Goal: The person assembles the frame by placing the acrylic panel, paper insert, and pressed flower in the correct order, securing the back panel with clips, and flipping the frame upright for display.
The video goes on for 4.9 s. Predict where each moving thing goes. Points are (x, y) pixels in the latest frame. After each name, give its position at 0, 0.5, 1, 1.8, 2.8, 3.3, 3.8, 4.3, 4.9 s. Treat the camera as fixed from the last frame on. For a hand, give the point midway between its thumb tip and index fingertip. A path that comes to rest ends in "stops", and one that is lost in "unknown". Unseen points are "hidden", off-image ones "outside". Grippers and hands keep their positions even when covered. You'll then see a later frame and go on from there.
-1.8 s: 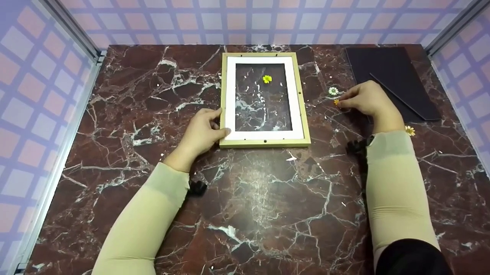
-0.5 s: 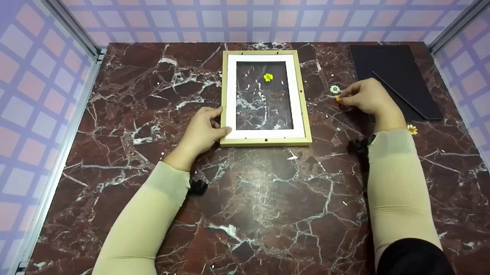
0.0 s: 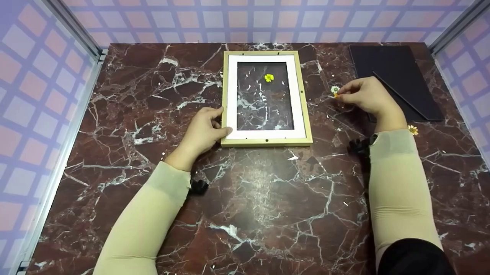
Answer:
orange pressed flower: (336, 96) (330, 92) (304, 85) (272, 95) stops
right hand: (333, 95) (327, 91) (301, 84) (272, 93) (271, 94) (275, 88) (302, 77) (330, 70) (334, 81)

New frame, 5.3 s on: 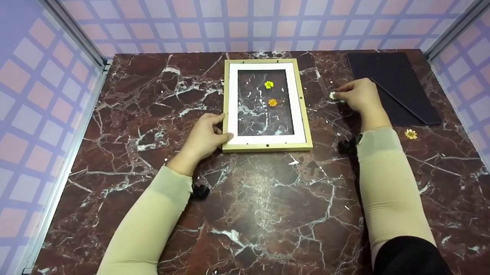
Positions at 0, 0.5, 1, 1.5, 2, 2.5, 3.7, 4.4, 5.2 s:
white pressed daisy: (333, 95) (332, 95) (332, 95) (331, 93) (322, 87) (304, 81) (253, 91) (249, 96) (252, 97)
right hand: (332, 90) (331, 92) (330, 92) (330, 91) (321, 85) (303, 79) (252, 90) (248, 95) (265, 89)

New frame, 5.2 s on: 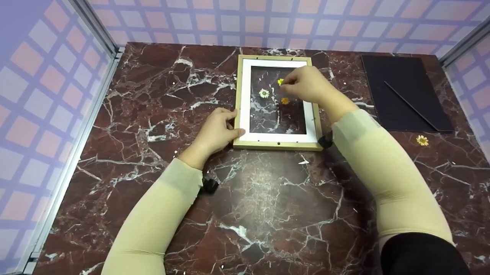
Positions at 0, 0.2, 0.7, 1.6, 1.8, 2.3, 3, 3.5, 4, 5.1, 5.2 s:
pale yellow daisy with orange center: (423, 141) (423, 141) (423, 141) (423, 141) (423, 141) (423, 141) (422, 139) (424, 129) (422, 118) (367, 103) (360, 102)
right hand: (279, 87) (294, 86) (345, 89) (421, 108) (433, 120) (424, 135) (416, 137) (417, 129) (415, 118) (363, 103) (357, 102)

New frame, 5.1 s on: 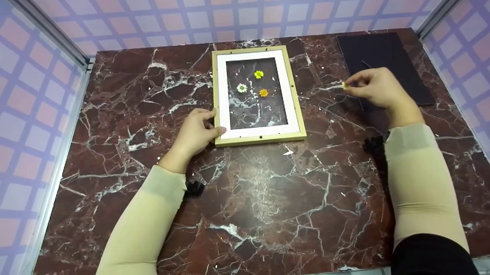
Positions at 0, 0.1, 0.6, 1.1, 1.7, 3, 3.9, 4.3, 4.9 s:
pale yellow daisy with orange center: (345, 86) (337, 85) (309, 87) (281, 93) (257, 103) stops
right hand: (341, 86) (335, 85) (308, 86) (280, 91) (256, 101) (258, 99) (291, 92) (313, 88) (344, 74)

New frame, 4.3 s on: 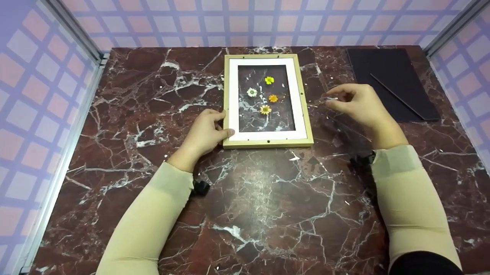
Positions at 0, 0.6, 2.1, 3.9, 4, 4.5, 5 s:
black frame back panel: (392, 83) (392, 83) (390, 84) (373, 70) (369, 70) (341, 70) (310, 75)
right hand: (323, 97) (353, 86) (416, 95) (405, 91) (402, 89) (380, 86) (349, 88)

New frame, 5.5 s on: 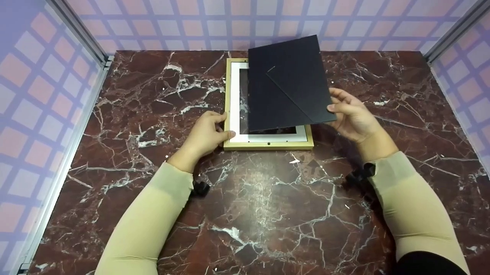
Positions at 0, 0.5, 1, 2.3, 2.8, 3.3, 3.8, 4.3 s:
black frame back panel: (288, 85) (274, 91) (268, 94) (267, 96) stops
right hand: (324, 97) (309, 103) (303, 106) (300, 111) stops

